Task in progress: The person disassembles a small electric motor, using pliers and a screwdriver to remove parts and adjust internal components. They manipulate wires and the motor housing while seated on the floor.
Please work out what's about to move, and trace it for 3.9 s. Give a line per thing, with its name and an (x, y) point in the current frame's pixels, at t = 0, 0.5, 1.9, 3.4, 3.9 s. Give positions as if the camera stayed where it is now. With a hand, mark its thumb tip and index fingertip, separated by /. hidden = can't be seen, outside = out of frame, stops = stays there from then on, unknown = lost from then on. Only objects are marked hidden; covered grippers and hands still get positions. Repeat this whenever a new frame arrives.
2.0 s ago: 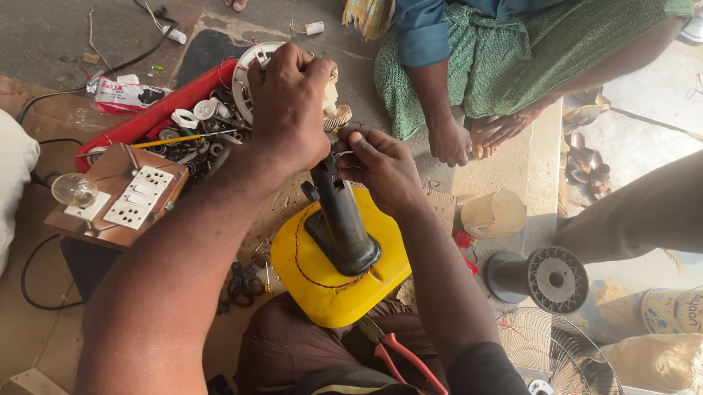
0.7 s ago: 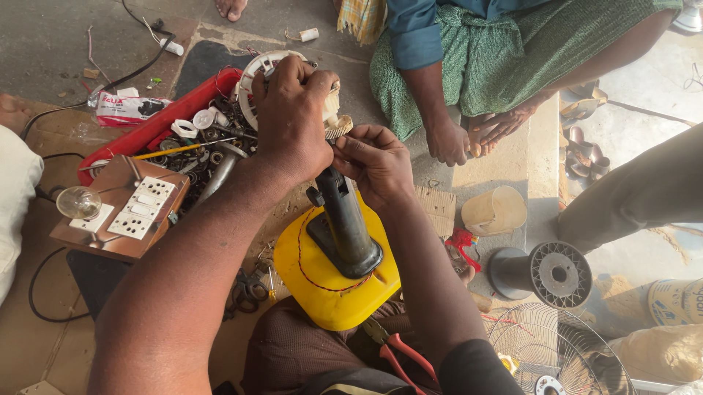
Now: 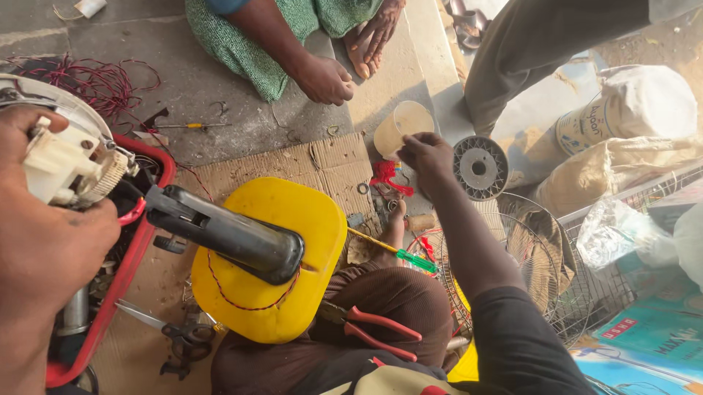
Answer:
table fan motor on black stand with yellow base: (181, 214) (182, 209) (162, 233) (134, 258) (198, 261)
long yellow-sleeved screwdriver: (393, 250) (393, 250) (393, 250) (416, 236) (360, 245)
green screwdriver handle: (417, 261) (417, 261) (417, 261) (486, 268) (447, 280)
left hand: (113, 195)/(74, 138) (117, 185)/(75, 126) (81, 226)/(33, 176) (258, 267)/(188, 214) (230, 210)/(138, 159)
right hand: (406, 137)/(409, 138) (403, 151)/(403, 151) (201, 262)/(203, 207) (484, 294)/(477, 265) (460, 322)/(447, 287)

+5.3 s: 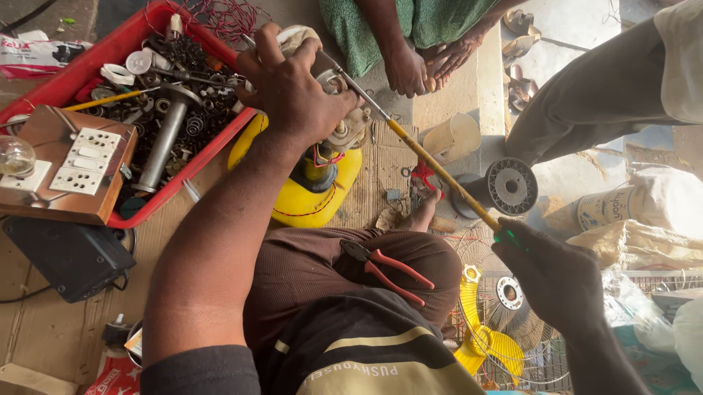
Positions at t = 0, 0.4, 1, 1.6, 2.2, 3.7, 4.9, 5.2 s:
table fan motor on black stand with yellow base: (319, 148) (313, 143) (325, 145) (325, 150) (322, 152) hidden (297, 131) (297, 131)
long yellow-sleeved screwdriver: (439, 171) (453, 198) (446, 173) (442, 163) (424, 183) (347, 256) (529, 209) (461, 237)
green screwdriver handle: (510, 238) (528, 270) (521, 242) (514, 221) (485, 253) (419, 333) (346, 201) (343, 212)
left hand: (348, 95)/(309, 43) (357, 91)/(322, 62) (329, 52)/(314, 50) (327, 50)/(314, 50) (309, 42)/(279, 41) unknown
right hand: (497, 247)/(503, 223) (537, 251)/(509, 238) (510, 234)/(507, 217) (516, 224)/(527, 206) (498, 255)/(497, 251) (356, 283)/(344, 272) (524, 255)/(528, 240) (499, 274)/(495, 252)

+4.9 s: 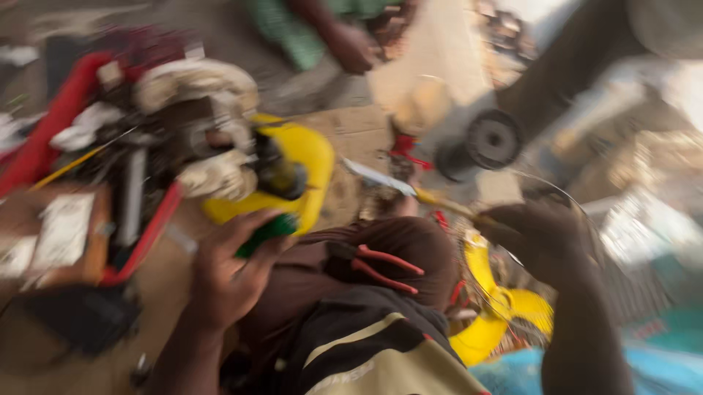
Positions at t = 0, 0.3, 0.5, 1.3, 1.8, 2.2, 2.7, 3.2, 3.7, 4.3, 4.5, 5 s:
table fan motor on black stand with yellow base: (236, 154) (236, 154) (236, 154) (236, 154) (236, 154) (236, 154) (247, 163) (257, 156) (256, 163) (257, 165) (256, 164) (261, 159)
long yellow-sleeved screwdriver: (434, 200) (401, 233) (406, 239) (366, 265) (390, 196) (371, 159) (383, 166) (386, 160) (370, 174) (383, 161) (383, 159) (384, 136)
green screwdriver handle: (269, 230) (262, 244) (279, 243) (318, 274) (379, 254) (410, 230) (443, 232) (460, 233) (453, 230) (477, 211) (480, 208) (490, 178)
left hand: (286, 245)/(275, 219) (278, 252)/(272, 222) (285, 255)/(282, 230) (324, 280)/(326, 265) (367, 284)/(361, 235) (250, 152)/(225, 86) (252, 102)/(215, 87) (280, 111)/(224, 88) (266, 113)/(219, 79) (263, 113)/(216, 79) (265, 113)/(216, 78) (267, 101)/(226, 81)
right hand: (487, 229)/(487, 213) (464, 256)/(454, 235) (466, 259)/(453, 241) (417, 251)/(405, 244) (380, 232)/(370, 226) (405, 230)/(399, 217) (452, 239)/(443, 215) (459, 247)/(457, 219) (457, 245)/(454, 218) (477, 229)/(474, 195) (480, 224)/(474, 191) (472, 184)/(488, 157)

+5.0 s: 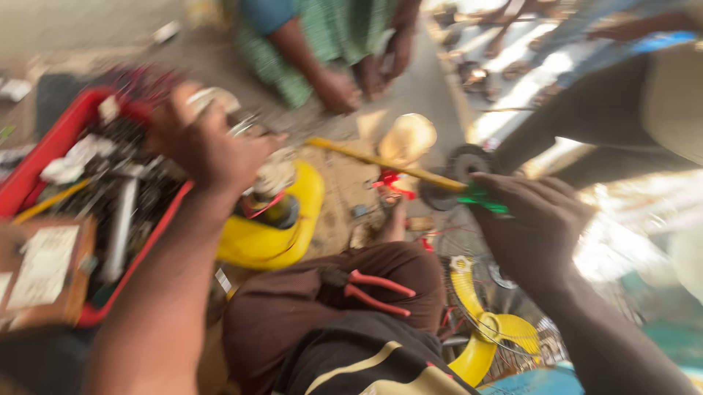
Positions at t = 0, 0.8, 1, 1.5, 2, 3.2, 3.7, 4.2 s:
table fan motor on black stand with yellow base: (264, 187) (265, 182) (268, 180) (269, 180) (255, 200) (262, 198) (267, 188) (267, 190)
long yellow-sleeved screwdriver: (384, 163) (373, 179) (392, 151) (389, 162) (389, 178) (387, 190) (381, 179) (381, 176)
green screwdriver handle: (483, 200) (459, 222) (497, 182) (486, 199) (477, 224) (473, 233) (473, 216) (485, 210)
left hand: (270, 133)/(233, 116) (265, 140)/(228, 122) (272, 142)/(230, 125) (271, 138)/(234, 117) (291, 145)/(231, 110) (273, 134)/(231, 114) (267, 140)/(232, 118) (267, 137)/(228, 113)
right hand: (467, 206)/(480, 181) (477, 210)/(459, 229) (474, 189)/(474, 174) (463, 206)/(464, 195) (474, 237)/(477, 207) (487, 233)/(477, 232) (470, 224)/(474, 210) (475, 210)/(480, 188)

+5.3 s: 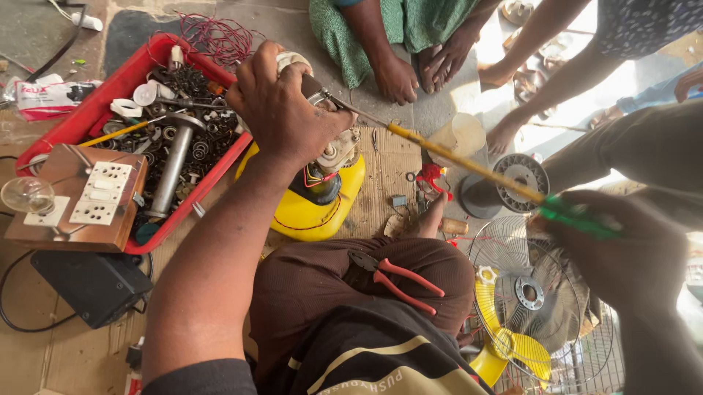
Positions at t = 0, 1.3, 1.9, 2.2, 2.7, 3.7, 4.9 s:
long yellow-sleeved screwdriver: (461, 162) (457, 167) (461, 162) (448, 178) (463, 162) (452, 167) (448, 166)
green screwdriver handle: (577, 217) (555, 219) (571, 216) (538, 240) (559, 212) (541, 222) (534, 215)
right hand: (556, 220)/(572, 204) (536, 233)/(539, 215) (551, 219)/(566, 201) (546, 237)/(536, 237) (554, 230)/(561, 208) (554, 205)/(541, 217) (542, 228)/(544, 209)

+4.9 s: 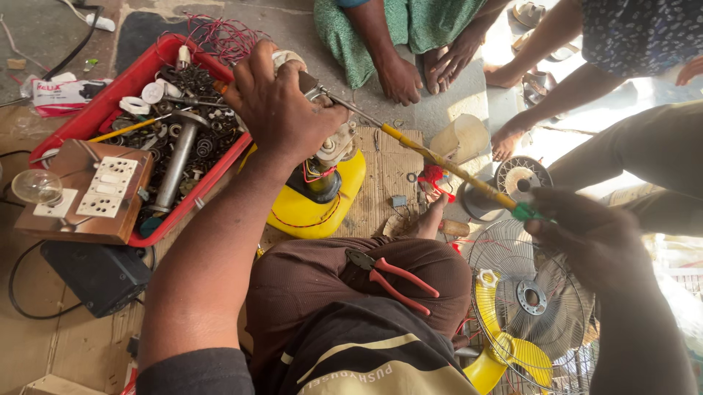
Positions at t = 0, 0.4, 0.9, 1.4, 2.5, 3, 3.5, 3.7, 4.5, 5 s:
table fan motor on black stand with yellow base: (319, 159) (310, 151) (313, 149) (303, 145) (305, 140) (316, 121) (307, 137) (309, 144) (296, 147) (296, 147)
long yellow-sleeved screwdriver: (446, 165) (425, 226) (392, 250) (392, 250) (392, 250) (392, 250) (395, 232) (407, 227) (391, 229) (410, 233)
green screwdriver handle: (529, 215) (446, 252) (403, 277) (403, 277) (403, 277) (403, 277) (414, 265) (426, 243) (473, 276) (488, 283)
left hand: (336, 106)/(295, 64) (338, 97)/(297, 72) (311, 76)/(293, 77) (299, 72)/(289, 74) (290, 65)/(280, 73) (284, 69)/(283, 84) (288, 62)/(277, 72) (296, 60)/(286, 69) (285, 167)/(320, 165) (230, 148)/(254, 132)
right hand: (538, 228)/(542, 210) (451, 253)/(450, 244) (410, 131)/(413, 137) (337, 83)/(339, 62) (419, 108)/(420, 104) (385, 193)/(382, 197) (397, 242)/(384, 232) (430, 256)/(425, 242) (471, 292)/(473, 267) (487, 295)/(490, 272)

